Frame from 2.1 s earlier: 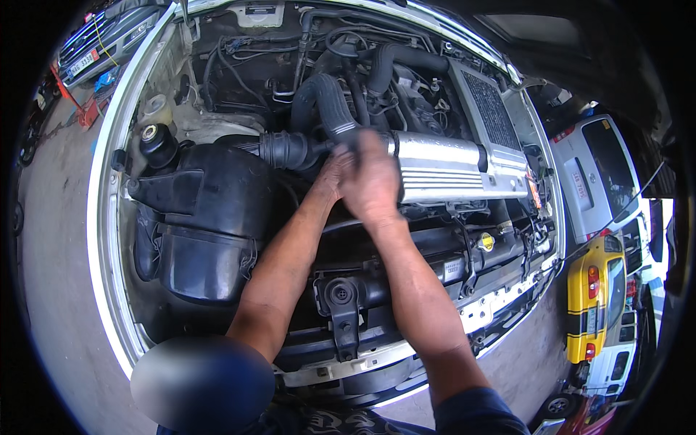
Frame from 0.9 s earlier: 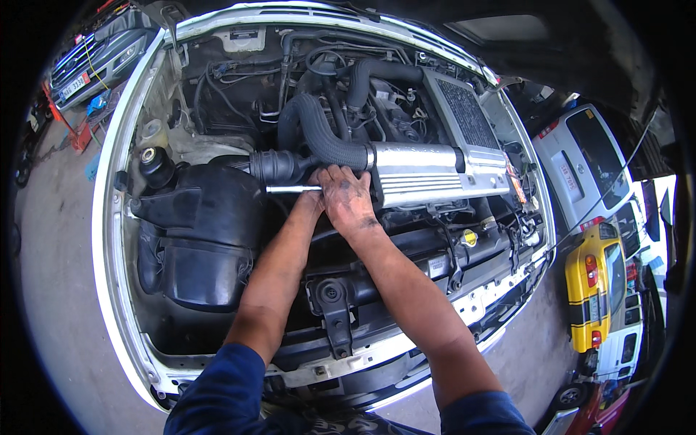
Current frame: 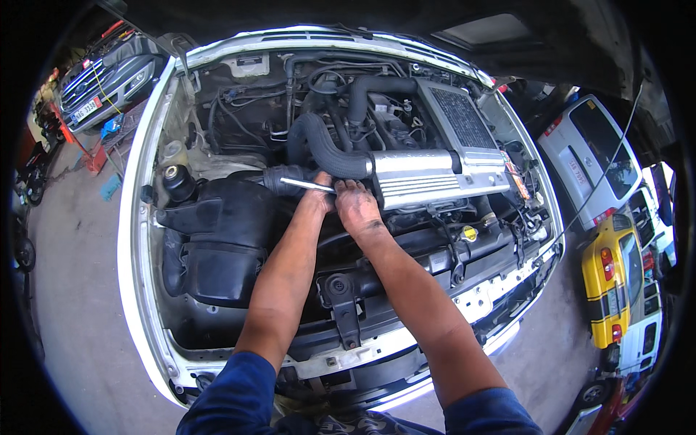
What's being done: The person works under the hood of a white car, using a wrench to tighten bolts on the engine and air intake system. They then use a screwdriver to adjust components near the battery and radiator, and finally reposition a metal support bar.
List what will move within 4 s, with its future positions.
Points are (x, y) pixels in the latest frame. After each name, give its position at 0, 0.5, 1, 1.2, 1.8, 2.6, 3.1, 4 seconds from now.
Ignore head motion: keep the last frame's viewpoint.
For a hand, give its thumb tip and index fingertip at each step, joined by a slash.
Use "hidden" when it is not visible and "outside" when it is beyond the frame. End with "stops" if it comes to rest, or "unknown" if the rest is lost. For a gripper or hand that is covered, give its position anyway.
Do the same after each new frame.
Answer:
chrome ratchet wrench with long extension: (313, 187) (324, 173) (372, 173) (323, 173) (327, 173) (319, 181) (322, 169) (356, 160)
left hand: (339, 164)/(348, 168) (325, 168)/(316, 175) (275, 155)/(269, 144) (220, 171)/(211, 165) (224, 168)/(215, 167) (225, 170)/(215, 167) (224, 172)/(214, 169) (217, 172)/(211, 164)
right hand: (342, 197)/(341, 187) (332, 191)/(344, 183) (337, 183)/(329, 186) (338, 191)/(344, 189) (343, 188)/(348, 187) (336, 190)/(346, 188) (333, 189)/(339, 190) (325, 179)/(327, 181)

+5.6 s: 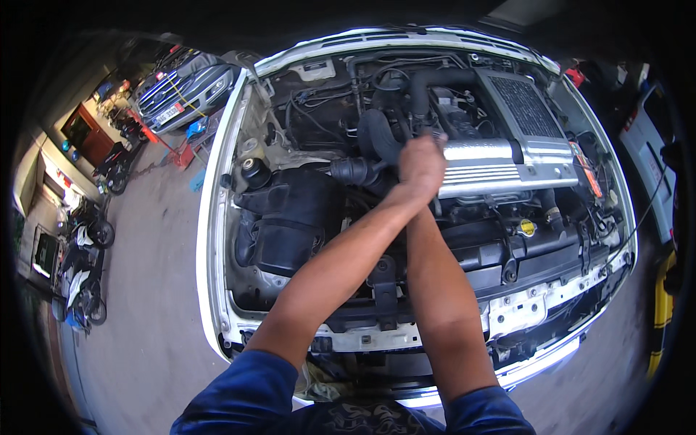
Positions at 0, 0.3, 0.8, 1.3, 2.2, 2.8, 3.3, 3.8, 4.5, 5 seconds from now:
chrome ratchet wrench with long extension: (435, 147) (412, 140) (410, 140) (367, 163) (376, 170) (445, 153) (373, 176) (351, 155) (385, 152) (384, 163)
left hand: (437, 133)/(427, 147) (408, 129)/(402, 138) (410, 128)/(402, 133) (345, 136)/(359, 139) (342, 142)/(358, 143) (458, 137)/(440, 126) (338, 151)/(350, 151) (333, 112)/(338, 123) (418, 118)/(405, 126) (291, 161)/(285, 150)
right hand: (390, 175)/(401, 177) (386, 172)/(400, 173) (394, 166)/(402, 176) (386, 173)/(401, 171) (390, 177)/(408, 172) (409, 174)/(422, 176) (395, 179)/(409, 167) (363, 162)/(371, 161) (372, 160)/(377, 171) (384, 177)/(399, 178)

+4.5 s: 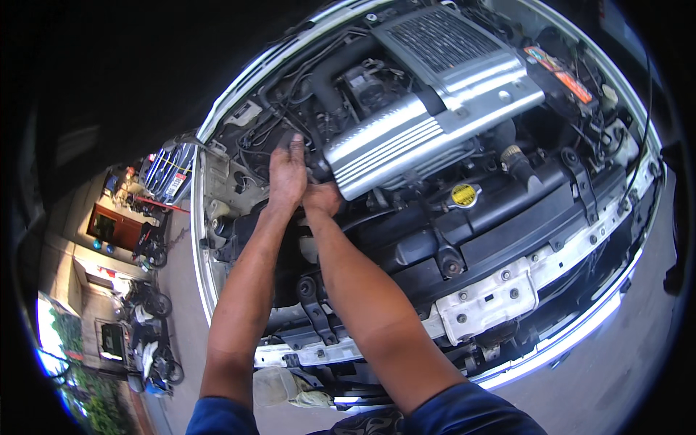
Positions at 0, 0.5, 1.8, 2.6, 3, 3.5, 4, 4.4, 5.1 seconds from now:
chrome ratchet wrench with long extension: (303, 174) (325, 176) (271, 332) (265, 333) (254, 321) (269, 358) (276, 380) (270, 376) (270, 395)
left hand: (296, 136)/(299, 146) (227, 221)/(223, 213) (244, 396)/(239, 392) (198, 279)/(196, 271) (211, 189)/(209, 178) (261, 147)/(265, 139) (244, 212)/(252, 204) (295, 86)/(301, 76) (362, 61)/(367, 58)
right hand: (307, 181)/(320, 187) (328, 190)/(347, 183) (275, 350)/(279, 332) (255, 343)/(272, 334) (239, 334)/(257, 334) (257, 360)/(266, 369) (267, 378)/(275, 384) (260, 374)/(269, 383) (259, 389)/(271, 400)

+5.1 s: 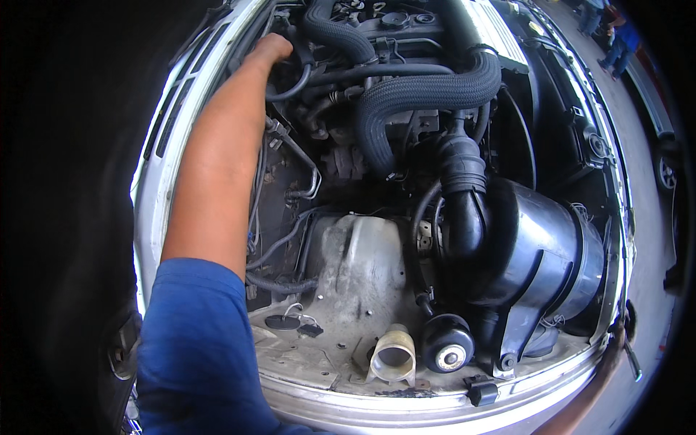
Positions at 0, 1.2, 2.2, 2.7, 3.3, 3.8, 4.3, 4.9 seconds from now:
thin black rubber hose: hidden hidden hidden hidden hidden (337, 22) (351, 65) (370, 67)
left hand: (282, 51)/(278, 53) (288, 43)/(298, 44) (311, 41)/(305, 36) (294, 34)/(295, 36) (302, 32)/(290, 33) (297, 52)/(292, 47) (285, 23)/(318, 34) (338, 9)/(316, 5)

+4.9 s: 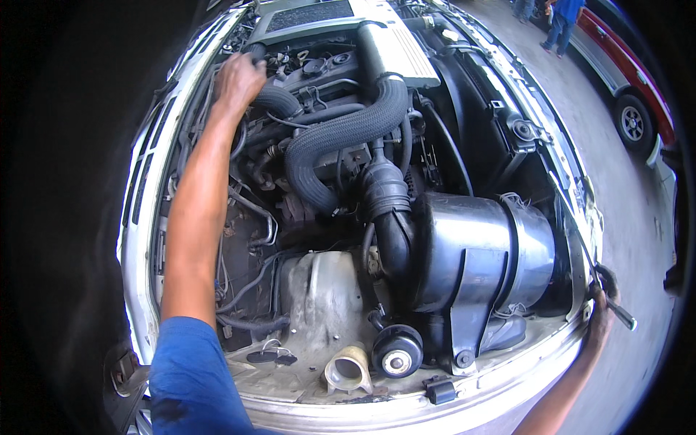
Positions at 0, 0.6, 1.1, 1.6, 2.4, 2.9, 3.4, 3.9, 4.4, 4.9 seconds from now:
chrome ratchet wrench with long extension: (592, 266) (589, 270) (579, 272) (580, 280) (574, 282) (574, 283) (572, 277) (582, 278) (582, 283) (581, 276)
thin black rubber hose: (285, 122) (285, 122) (285, 122) (285, 122) (285, 122) (294, 74) (304, 31) (291, 32) (333, 59) (337, 69)
left hand: (264, 68)/(247, 67) (252, 76)/(257, 94) (222, 81)/(248, 75) (258, 77)/(234, 68) (271, 92)/(252, 80) (254, 53)/(246, 55) (258, 7)/(249, 11) (267, 71)/(255, 59) (298, 86)/(296, 64) (315, 98)/(315, 70)
right hand: (596, 288)/(599, 269) (594, 290)/(596, 275) (588, 297)/(589, 286) (588, 302)/(589, 289) (588, 304)/(590, 290) (588, 304)/(590, 290) (587, 302)/(589, 287) (591, 301)/(592, 287) (589, 302)/(590, 287) (589, 288)/(591, 273)

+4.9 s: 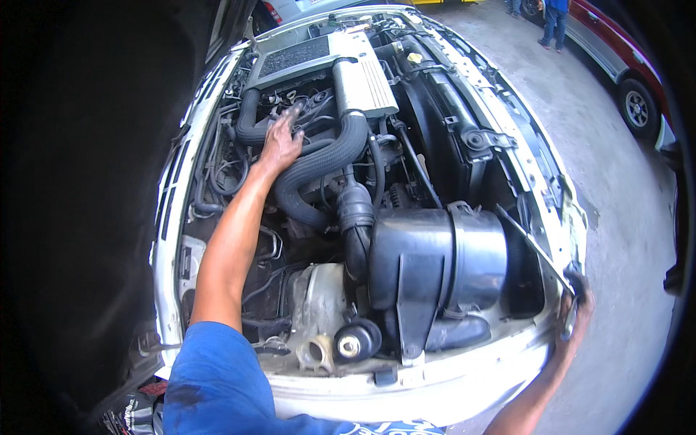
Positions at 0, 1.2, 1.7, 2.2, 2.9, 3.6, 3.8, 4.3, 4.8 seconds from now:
chrome ratchet wrench with long extension: (559, 277) (553, 262) (612, 299) (639, 240) (602, 197) (494, 98) (484, 97) (447, 96) (438, 94)
left hand: (300, 135)/(298, 111) (344, 346)/(329, 324) (544, 318)/(545, 297) (507, 303)/(493, 292) (359, 141)/(323, 138) (344, 135)/(311, 152) (348, 136)/(316, 152) (347, 125)/(319, 142) (346, 122)/(322, 136)
right hand: (569, 289)/(571, 273) (564, 284)/(560, 261) (619, 319)/(613, 297) (647, 255)/(636, 238) (617, 208)/(605, 197) (514, 102)/(499, 96) (499, 98)/(484, 94) (463, 93)/(459, 94) (461, 86)/(443, 84)

